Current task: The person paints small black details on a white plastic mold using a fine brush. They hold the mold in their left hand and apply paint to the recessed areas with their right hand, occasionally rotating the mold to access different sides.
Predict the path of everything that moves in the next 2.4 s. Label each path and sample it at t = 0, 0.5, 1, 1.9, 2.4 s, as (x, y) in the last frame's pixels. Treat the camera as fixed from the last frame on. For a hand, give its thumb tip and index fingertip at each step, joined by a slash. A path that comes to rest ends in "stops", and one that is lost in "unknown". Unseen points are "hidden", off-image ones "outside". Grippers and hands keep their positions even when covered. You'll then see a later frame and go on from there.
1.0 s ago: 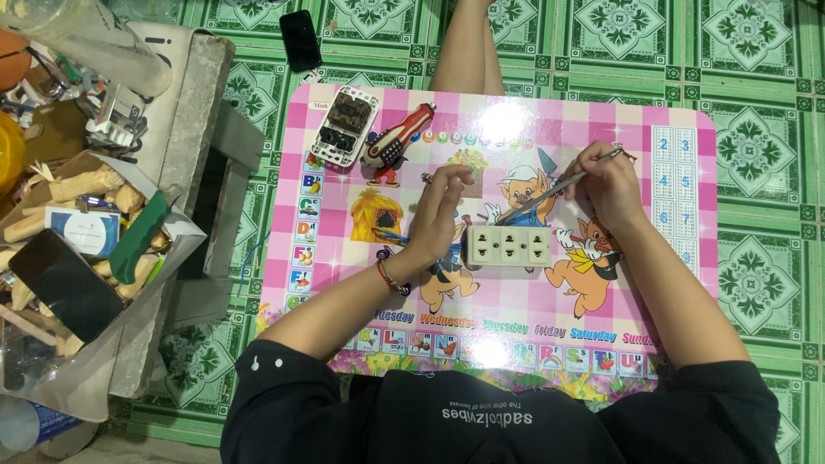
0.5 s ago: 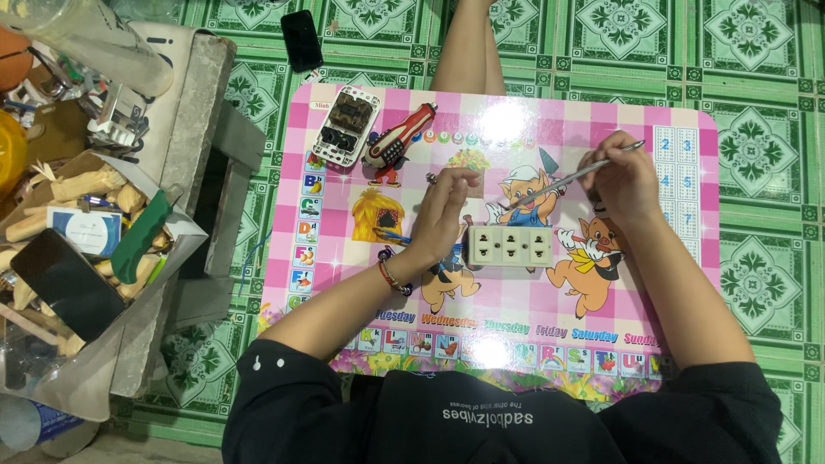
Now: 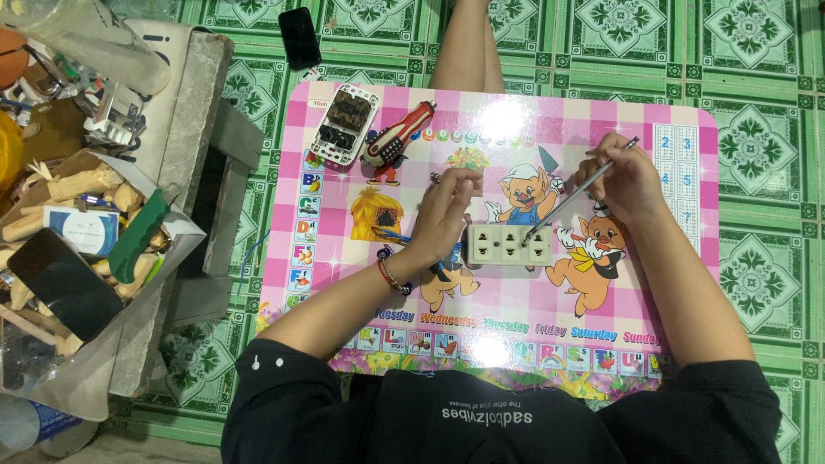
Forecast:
thin gray fine brush: (580, 189) (578, 191) (598, 173) (588, 216) (598, 201)
left hand: (467, 185)/(481, 179) (470, 186)/(482, 179) (499, 219)/(497, 204) (495, 214)/(496, 206) (516, 264)/(520, 244)
right hand: (608, 150)/(602, 161) (600, 154)/(595, 164) (623, 138)/(619, 152) (608, 190)/(607, 202) (618, 168)/(612, 187)

